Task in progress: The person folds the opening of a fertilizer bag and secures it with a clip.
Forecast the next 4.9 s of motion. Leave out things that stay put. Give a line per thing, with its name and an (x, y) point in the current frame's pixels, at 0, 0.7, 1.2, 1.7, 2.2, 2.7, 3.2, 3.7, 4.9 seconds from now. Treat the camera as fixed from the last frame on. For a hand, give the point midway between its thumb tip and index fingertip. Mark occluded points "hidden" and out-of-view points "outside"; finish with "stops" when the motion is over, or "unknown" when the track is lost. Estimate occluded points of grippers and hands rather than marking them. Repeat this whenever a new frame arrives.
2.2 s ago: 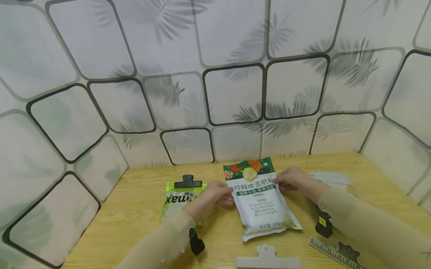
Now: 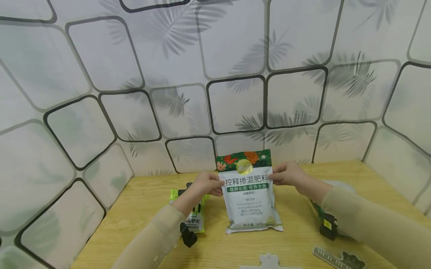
white fertilizer bag with green floral top: (249, 192) (246, 189) (245, 186) (245, 183) (244, 186) stops
left hand: (224, 184) (220, 182) (219, 179) (219, 177) (218, 181) (217, 181) (217, 181) (217, 180) (216, 176)

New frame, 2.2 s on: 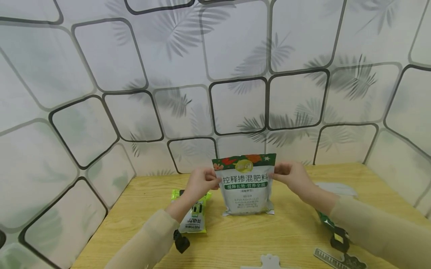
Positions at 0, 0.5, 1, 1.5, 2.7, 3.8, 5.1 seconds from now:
left hand: (219, 181) (219, 181) (219, 181) (219, 180) (217, 177) (220, 168) (220, 167)
right hand: (268, 175) (266, 174) (265, 173) (265, 172) (271, 169) (271, 166) (268, 161)

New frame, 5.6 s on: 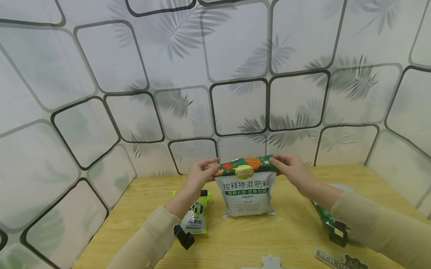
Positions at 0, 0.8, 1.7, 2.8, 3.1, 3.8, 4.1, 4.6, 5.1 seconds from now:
left hand: (220, 162) (221, 166) (220, 168) (223, 173) stops
right hand: (268, 158) (265, 160) (266, 167) (266, 170) (266, 170) (266, 170) (266, 172) (267, 174) (268, 175)

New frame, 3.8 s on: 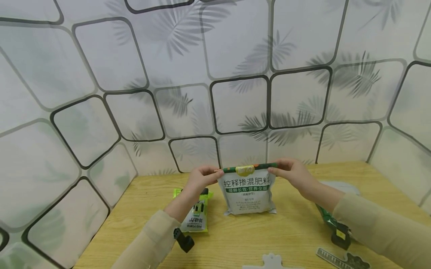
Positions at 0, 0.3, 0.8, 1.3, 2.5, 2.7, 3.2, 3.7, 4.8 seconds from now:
right hand: (266, 169) (267, 170) (268, 172) (269, 173) (271, 175) (273, 177) (275, 182) (276, 191) (274, 213)

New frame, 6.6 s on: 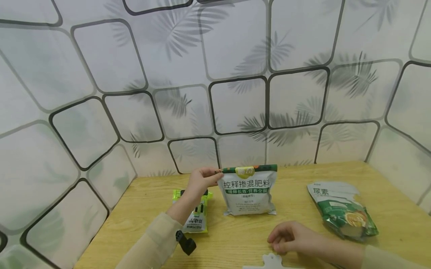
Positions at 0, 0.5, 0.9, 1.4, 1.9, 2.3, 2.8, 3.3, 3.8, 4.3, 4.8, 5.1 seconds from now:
wide white bag clip: (273, 265) (273, 265) (272, 264) (273, 264) (273, 263) (274, 259) (273, 258) (273, 256) (273, 255) (272, 252) (272, 248) (272, 245)
right hand: (271, 243) (271, 251) (272, 254) (272, 257) (273, 255) (272, 249) (271, 244) (270, 246) (270, 246) (271, 244) (271, 238) (270, 235)

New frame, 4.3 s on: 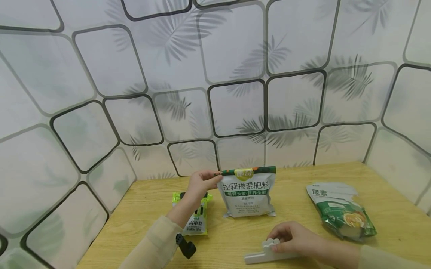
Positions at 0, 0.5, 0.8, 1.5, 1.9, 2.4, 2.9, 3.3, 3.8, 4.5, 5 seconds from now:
wide white bag clip: (272, 253) (272, 249) (272, 246) (272, 238) (270, 234) (267, 224) (262, 208) (258, 196) (257, 191) (255, 182) (257, 173)
right hand: (271, 245) (270, 240) (270, 236) (269, 228) (268, 223) (265, 215) (260, 201) (256, 189) (255, 183) (254, 175) (256, 166)

